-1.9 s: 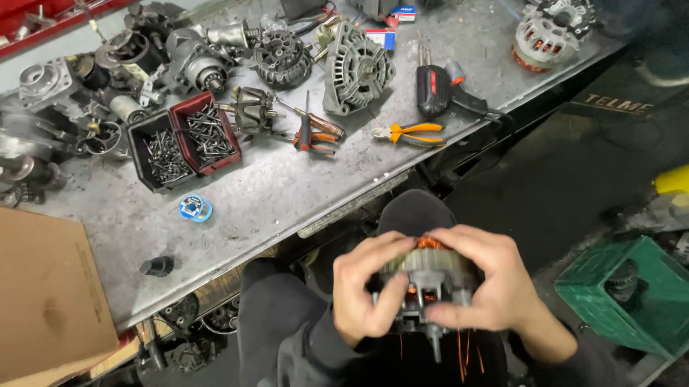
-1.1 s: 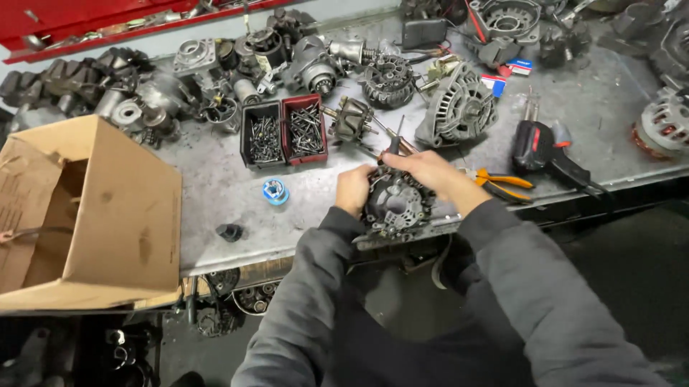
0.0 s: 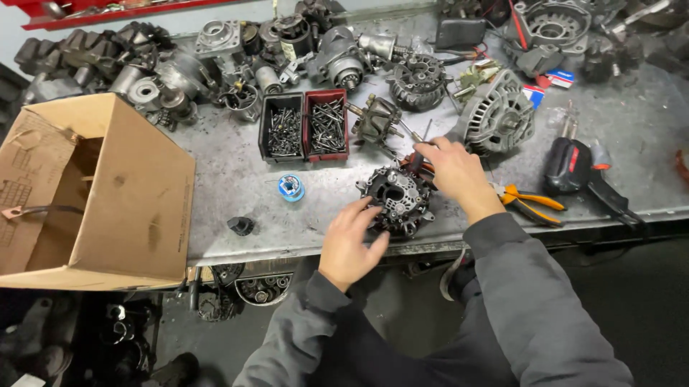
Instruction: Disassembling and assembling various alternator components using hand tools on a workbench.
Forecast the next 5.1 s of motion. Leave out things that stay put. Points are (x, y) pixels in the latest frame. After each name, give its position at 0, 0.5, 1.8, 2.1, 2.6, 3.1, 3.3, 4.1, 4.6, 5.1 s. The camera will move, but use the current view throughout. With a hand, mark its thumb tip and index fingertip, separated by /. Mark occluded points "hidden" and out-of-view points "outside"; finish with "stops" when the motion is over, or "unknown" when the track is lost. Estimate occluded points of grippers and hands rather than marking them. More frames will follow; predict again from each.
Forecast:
alternator rear housing with copper-wound stator: (396, 200) (407, 205) (403, 204) (406, 200) (414, 205) (403, 190) (406, 190) (408, 190) (408, 191) (416, 188)
screwdriver with black and red handle: (418, 157) (455, 134) (451, 203) (450, 205) (428, 193) (424, 191) (426, 192) (437, 189) (457, 180) (446, 218)
left hand: (386, 235)/(378, 207) (397, 240)/(389, 184) (397, 216)/(402, 210) (405, 222)/(405, 209) (388, 203)/(383, 189) (406, 209)/(406, 178) (411, 218)/(413, 179) (411, 200)/(405, 195) (407, 205)/(403, 174) (412, 200)/(417, 163)
right hand: (430, 171)/(417, 147) (452, 135)/(454, 112) (436, 221)/(441, 189) (437, 226)/(438, 195) (423, 204)/(424, 182) (419, 201)/(421, 177) (418, 199)/(422, 176) (426, 197)/(433, 176) (433, 191)/(446, 171) (432, 233)/(437, 220)

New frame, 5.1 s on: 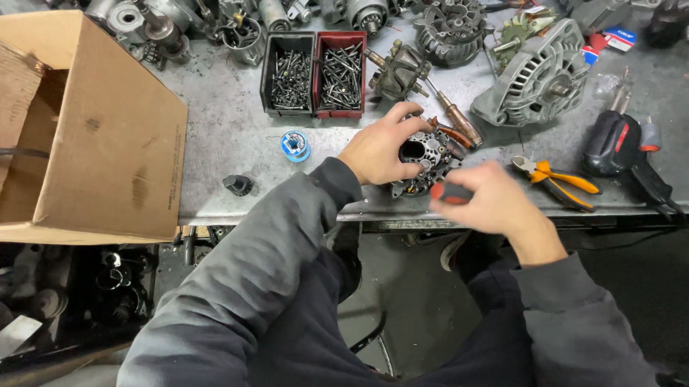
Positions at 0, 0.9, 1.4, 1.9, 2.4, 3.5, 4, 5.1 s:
screwdriver with black and red handle: (453, 195) (434, 246) (433, 243) (434, 241) (454, 236) (516, 195) (482, 200) (480, 201)
left hand: (418, 172)/(429, 130) (425, 175)/(423, 119) (414, 178)/(418, 151) (411, 187)/(415, 170) (400, 201)/(401, 114) (396, 196)/(403, 113) (388, 199)/(403, 117) (385, 201)/(406, 122)
right hand: (436, 210)/(443, 196) (427, 247)/(417, 194) (428, 243)/(415, 191) (424, 242)/(414, 187) (448, 252)/(430, 215) (486, 222)/(493, 234) (476, 231)/(485, 240) (480, 232)/(473, 251)

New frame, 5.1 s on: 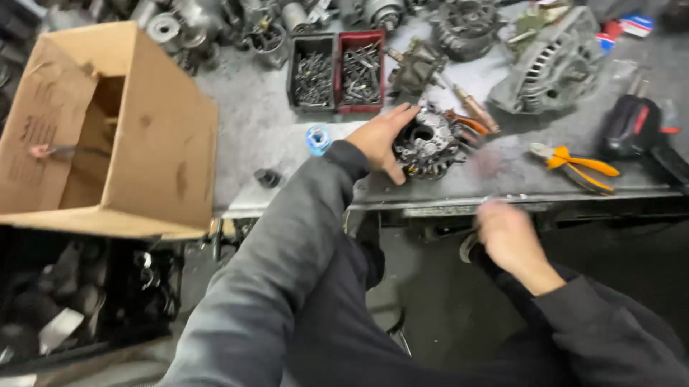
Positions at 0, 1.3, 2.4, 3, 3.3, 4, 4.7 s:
alternator rear housing with copper-wound stator: (428, 145) (430, 143) (439, 152) (443, 148) (440, 147) (459, 150) (452, 153)
screwdriver with black and red handle: (488, 181) (495, 184) (498, 186) (478, 198) (488, 187) (490, 210) (505, 227)
left hand: (396, 186)/(412, 110) (409, 131)/(397, 114) (433, 138)/(402, 132) (405, 190)/(424, 110) (411, 189)/(431, 108) (456, 132)/(420, 98) (444, 136)/(418, 130)
right hand: (489, 210)/(484, 229) (500, 219)/(499, 222) (497, 221)/(498, 216) (502, 225)/(503, 232) (513, 222)/(510, 228) (506, 244)/(503, 252) (500, 254)/(504, 251)

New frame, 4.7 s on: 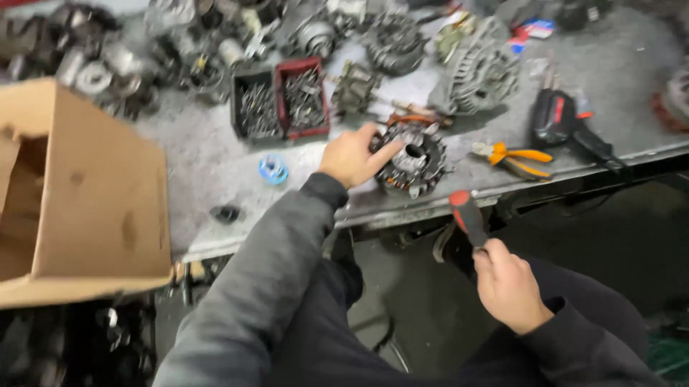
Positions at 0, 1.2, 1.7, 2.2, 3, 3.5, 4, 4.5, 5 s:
screwdriver with black and red handle: (470, 224) (457, 204) (466, 196) (467, 196) (460, 197) (460, 196) stops
left hand: (400, 144)/(375, 141) (410, 171)/(408, 117) (414, 175)/(404, 171) (402, 173)/(395, 172) (400, 165)/(383, 159) (398, 160)/(380, 157) (385, 147)/(373, 146) (385, 136)/(369, 149) (386, 136)/(376, 153)
right hand: (470, 251)/(473, 247) (483, 237)/(481, 242) (489, 232)/(484, 237) (489, 231)/(484, 235) (485, 232)/(481, 233) stops

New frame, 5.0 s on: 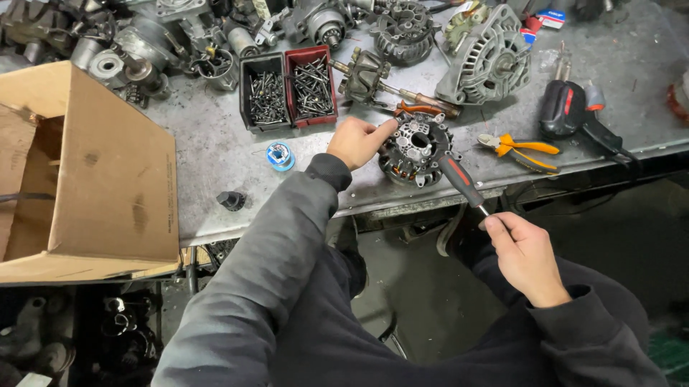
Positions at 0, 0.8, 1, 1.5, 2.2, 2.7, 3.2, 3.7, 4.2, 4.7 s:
screwdriver with black and red handle: (464, 184) (499, 131) (484, 94) (472, 109) (456, 119) (456, 120) (455, 124) (454, 123) (455, 119) (458, 115)
left hand: (395, 126)/(384, 144) (397, 127)/(384, 148) (394, 131)/(379, 150) (378, 117)/(379, 145) (381, 114)/(379, 137) (375, 113)/(385, 118) (391, 128)/(393, 127) (389, 127)/(392, 125) (392, 127)/(393, 127) (392, 117)/(389, 124)
right hand: (490, 221)/(484, 224) (514, 165)/(506, 181) (504, 124)/(494, 140) (482, 141)/(473, 150) (472, 150)/(461, 158) (472, 149)/(461, 156) (471, 151)/(461, 157) (470, 151)/(458, 158) (471, 148)/(460, 156) (472, 146)/(462, 154)

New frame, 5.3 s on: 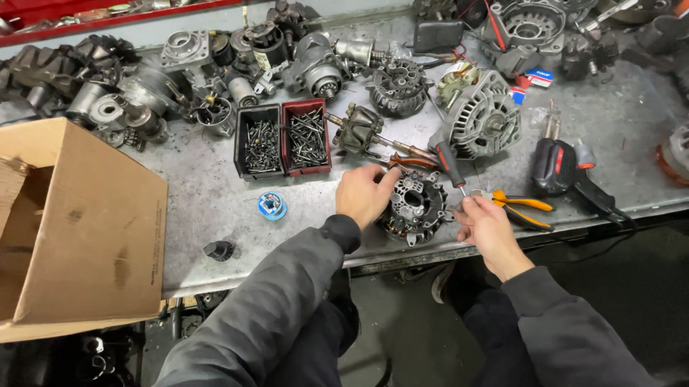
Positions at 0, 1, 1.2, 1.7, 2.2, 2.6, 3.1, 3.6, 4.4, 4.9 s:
left hand: (397, 170)/(385, 181) (388, 168)/(371, 191) (393, 171)/(374, 195) (394, 169)/(382, 194) (385, 164)/(381, 182) (387, 163)/(380, 185) (388, 162)/(379, 184) (401, 168)/(400, 169) (403, 171)/(401, 171) (409, 153)/(397, 161)

